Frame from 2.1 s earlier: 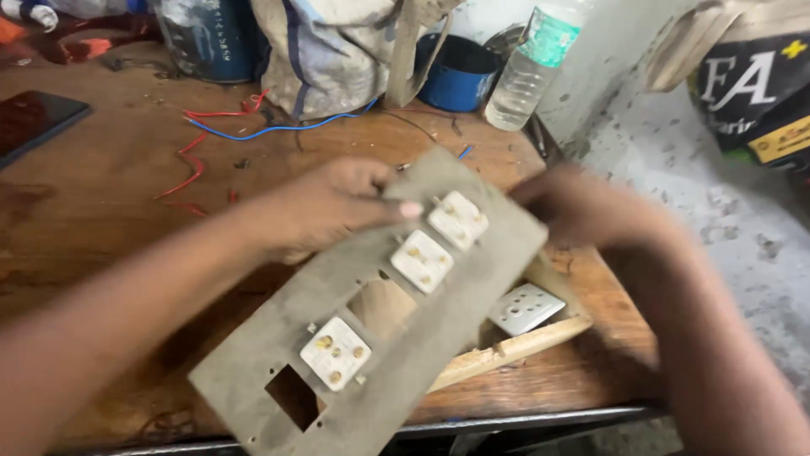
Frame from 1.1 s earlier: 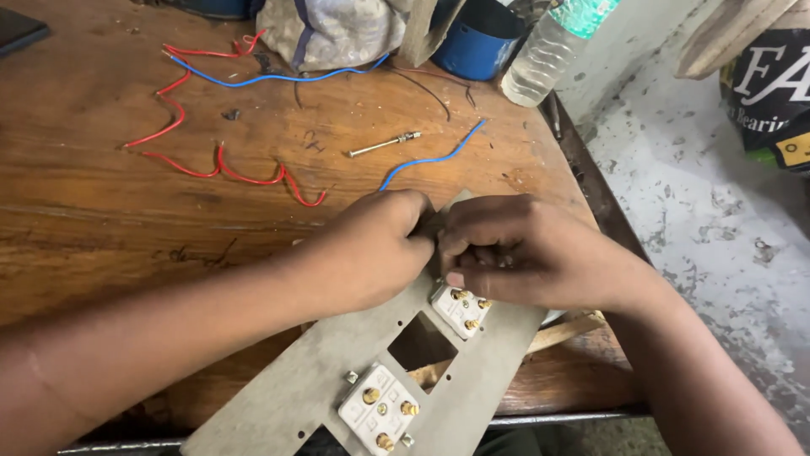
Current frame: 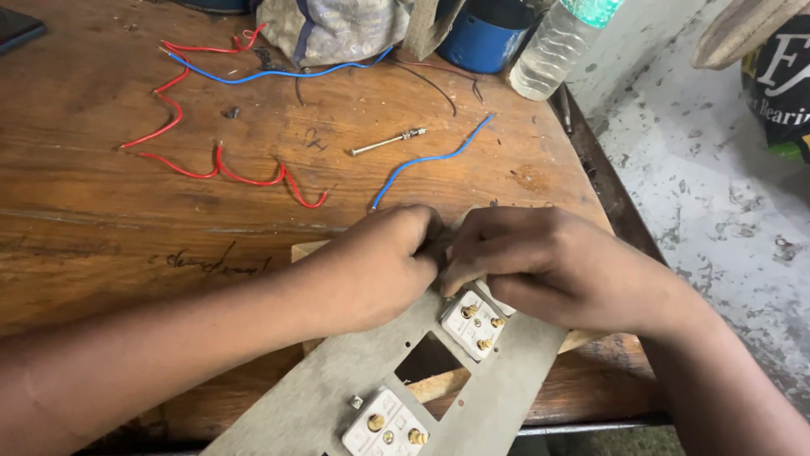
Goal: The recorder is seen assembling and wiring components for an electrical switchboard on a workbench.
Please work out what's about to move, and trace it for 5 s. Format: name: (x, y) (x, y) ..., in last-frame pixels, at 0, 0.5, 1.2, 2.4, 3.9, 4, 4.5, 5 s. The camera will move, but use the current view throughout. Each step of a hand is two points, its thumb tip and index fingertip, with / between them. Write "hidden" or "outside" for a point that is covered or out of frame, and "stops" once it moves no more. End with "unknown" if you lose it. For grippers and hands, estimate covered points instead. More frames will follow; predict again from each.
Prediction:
switchboard panel with sockets: (418, 365) (416, 364) (415, 363) (404, 373) (401, 381) (403, 370) (250, 240) (152, 115)
shallow wooden box: (438, 383) (438, 383) (438, 383) (438, 383) (438, 383) (438, 383) (432, 315) (556, 274)
yellow tester screwdriver: hidden hidden hidden hidden hidden hidden (489, 294) (591, 255)
loose white socket: (585, 326) (585, 326) (585, 326) (585, 326) (585, 326) (585, 326) (585, 326) (640, 269)
small white switch: hidden hidden hidden hidden hidden hidden (475, 267) (590, 226)
left hand: (438, 262)/(431, 253) (439, 260)/(440, 259) (441, 259)/(437, 259) (434, 285)/(467, 260) (424, 300)/(461, 283) (432, 287)/(463, 267) (334, 104)/(336, 105) outside
right hand: (501, 292)/(453, 288) (489, 290)/(457, 283) (490, 296)/(454, 280) (485, 312)/(462, 305) (480, 339)/(459, 321) (487, 307)/(462, 290) (472, 239)/(469, 193) (580, 217)/(565, 194)

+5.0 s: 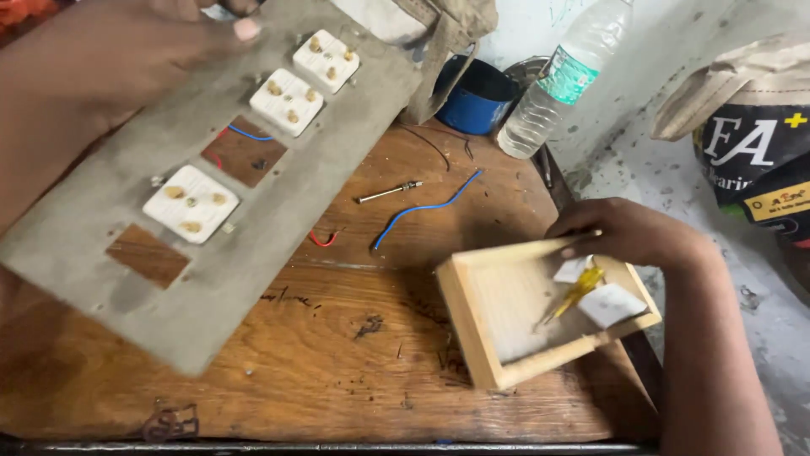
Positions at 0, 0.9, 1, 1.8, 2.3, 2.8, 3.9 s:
switchboard panel with sockets: (225, 171) (265, 269) (258, 272) (309, 307) (320, 321) (348, 333) (353, 369)
shallow wooden box: (544, 310) (544, 236) stops
yellow tester screwdriver: (573, 294) (591, 256) stops
loose white socket: (611, 305) (614, 270) stops
small white switch: (572, 269) (586, 239) stops
small metal screw: (414, 338) (414, 338) (453, 262) hidden hidden hidden hidden
left hand: (244, 33)/(236, 45) (349, 286)/(323, 189) (331, 277)/(315, 191) (352, 246)/(365, 228) (371, 259)/(384, 261) (383, 296)/(394, 289) (392, 217)/(390, 209)
right hand: (563, 261)/(551, 241) (496, 249)/(485, 226) (474, 273)/(459, 250) (479, 284)/(481, 273) (462, 317)/(447, 302) (452, 352)/(431, 313) (432, 391)/(435, 366)

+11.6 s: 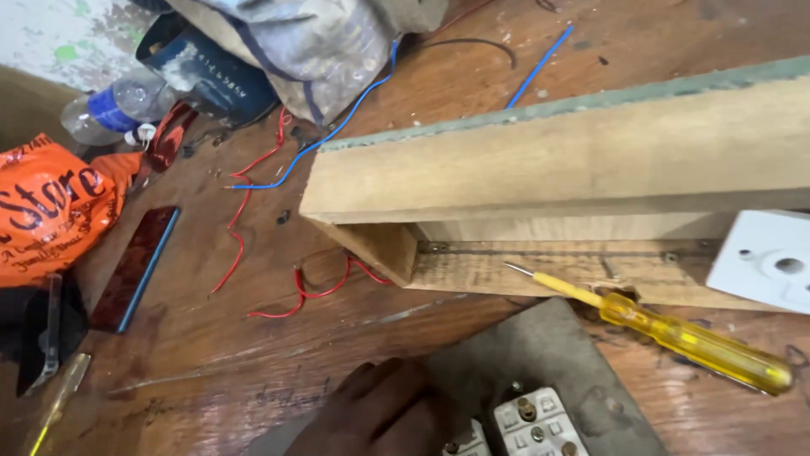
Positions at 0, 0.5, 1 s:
switchboard panel with sockets: (494, 405) (405, 435) outside

